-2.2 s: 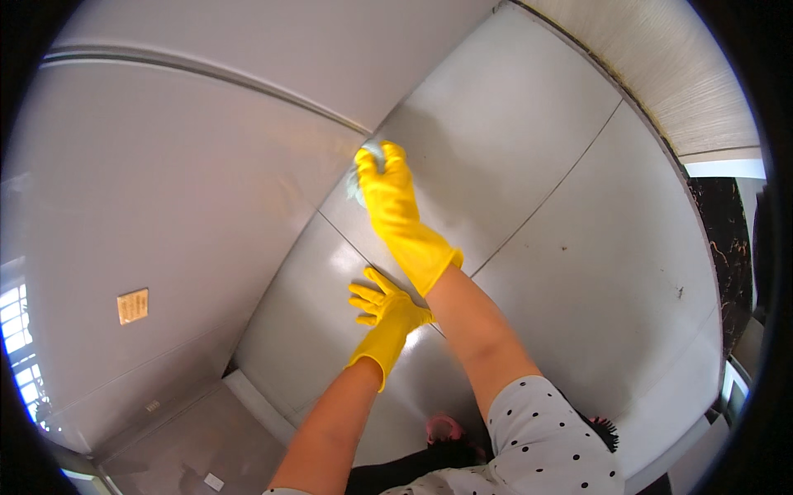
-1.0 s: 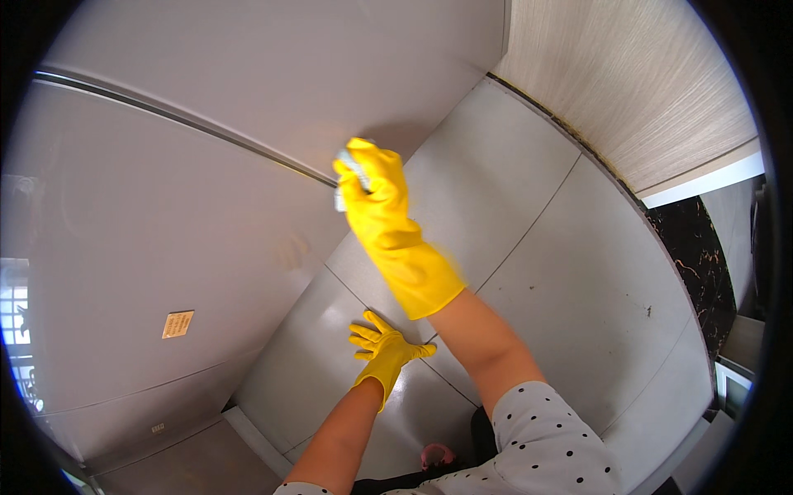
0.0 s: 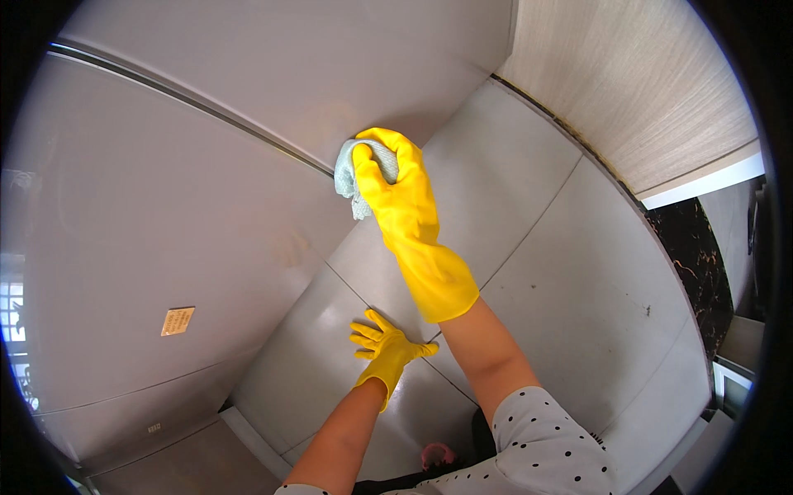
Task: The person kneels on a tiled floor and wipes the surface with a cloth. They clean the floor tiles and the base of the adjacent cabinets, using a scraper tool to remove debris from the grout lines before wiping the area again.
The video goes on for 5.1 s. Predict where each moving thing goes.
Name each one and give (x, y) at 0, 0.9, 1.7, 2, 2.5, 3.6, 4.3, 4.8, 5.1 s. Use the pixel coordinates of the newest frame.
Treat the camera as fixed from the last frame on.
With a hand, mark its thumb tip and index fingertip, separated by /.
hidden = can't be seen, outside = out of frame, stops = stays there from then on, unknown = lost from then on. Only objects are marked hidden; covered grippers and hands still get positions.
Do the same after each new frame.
light blue cleaning cloth: (362, 170) (367, 143) (357, 121) (273, 255) (277, 272) (230, 344) (282, 295) (314, 288) (230, 367)
right hand: (358, 151)/(364, 143) (367, 123)/(387, 125) (340, 103)/(360, 98) (265, 255)/(273, 242) (272, 258)/(285, 243) (223, 325)/(234, 318) (261, 277)/(284, 267) (302, 275)/(320, 265) (223, 351)/(237, 337)

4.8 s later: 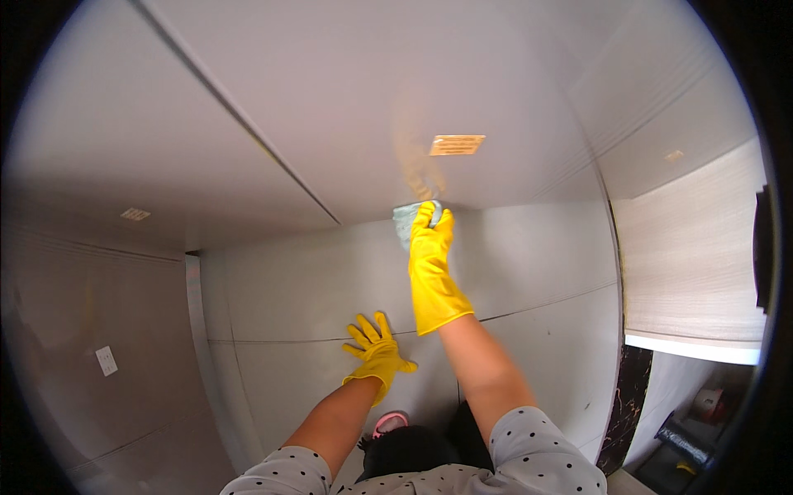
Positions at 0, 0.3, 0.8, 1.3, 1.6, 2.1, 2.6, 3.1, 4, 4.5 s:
light blue cleaning cloth: (413, 220) (290, 223) (333, 198) (348, 189) (257, 141) (305, 151) (308, 36) outside outside hidden
left hand: (417, 366)/(376, 313) (411, 359)/(369, 315) (422, 356)/(372, 312) (428, 352)/(375, 311) (428, 350)/(374, 309) unknown
right hand: (418, 204)/(431, 208) (308, 202)/(328, 202) (329, 168)/(350, 178) (345, 155)/(366, 170) (258, 109)/(307, 121) (291, 95)/(338, 107) outside/(376, 23) unknown

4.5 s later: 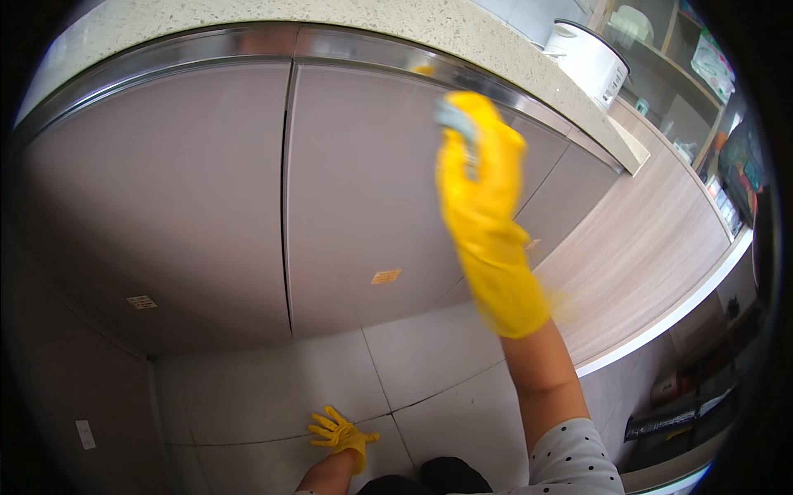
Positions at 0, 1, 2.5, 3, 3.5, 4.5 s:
light blue cleaning cloth: (457, 130) (400, 201) (370, 267) (412, 316) (368, 324) (395, 289)
right hand: (458, 136)/(461, 104) (399, 206)/(392, 180) (358, 285)/(358, 271) (422, 302)/(427, 304) (372, 314)/(380, 313) (404, 282)/(410, 284)

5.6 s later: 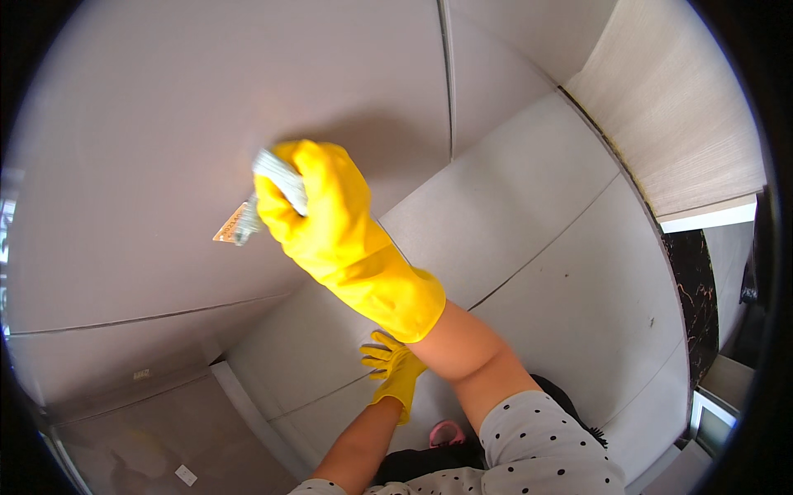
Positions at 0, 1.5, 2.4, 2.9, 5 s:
light blue cleaning cloth: (273, 188) (407, 300) (435, 389) (432, 379) (187, 316)
left hand: (433, 344)/(370, 336) (447, 353)/(375, 335) (415, 384)/(436, 367) (364, 417)/(339, 417) (383, 417)/(338, 431)
right hand: (270, 190)/(285, 164) (405, 296)/(396, 272) (426, 395)/(417, 381) (401, 366)/(407, 340) (151, 300)/(169, 279)

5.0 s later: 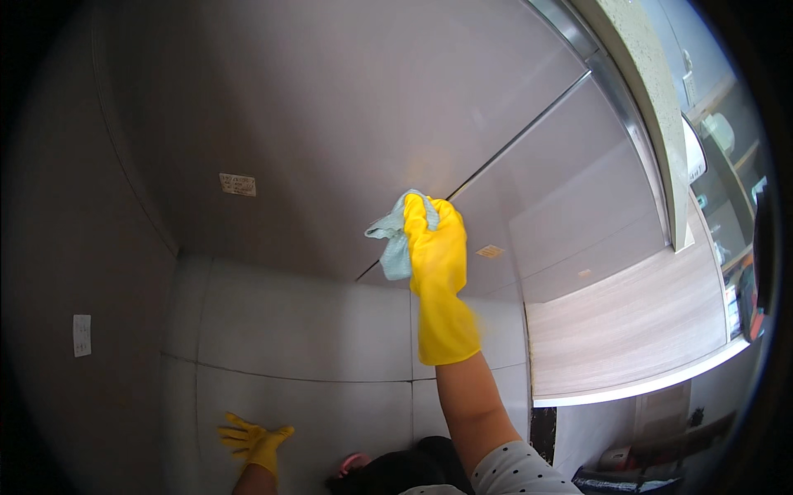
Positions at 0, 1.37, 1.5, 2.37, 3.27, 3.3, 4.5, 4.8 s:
light blue cleaning cloth: (399, 233) (370, 206) (377, 222) (368, 207) (380, 222) (382, 226) (520, 67) (468, 140)
right hand: (412, 199)/(420, 206) (393, 178)/(397, 191) (398, 185)/(402, 198) (398, 176)/(406, 188) (394, 187)/(403, 199) (393, 185)/(402, 197) (522, 45)/(519, 48) (480, 127)/(482, 98)

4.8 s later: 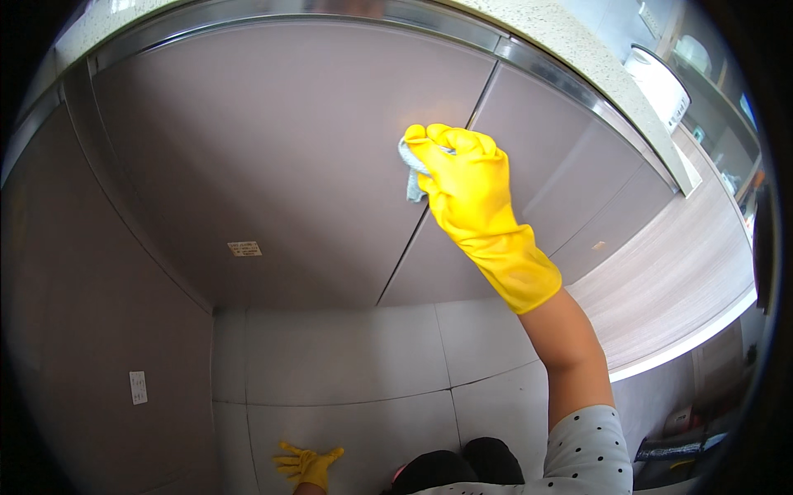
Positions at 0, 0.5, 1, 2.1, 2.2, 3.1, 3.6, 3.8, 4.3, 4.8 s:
light blue cleaning cloth: (415, 167) (369, 233) (346, 145) (384, 345) (361, 331) (352, 326) (326, 293) (302, 284) (333, 296) (301, 170)
right hand: (425, 151)/(415, 126) (358, 240)/(352, 232) (340, 155)/(343, 156) (397, 339)/(379, 341) (378, 324)/(354, 327) (338, 302)/(335, 292) (326, 262)/(321, 265) (312, 260)/(311, 261) (330, 270)/(327, 265) (303, 160)/(291, 141)

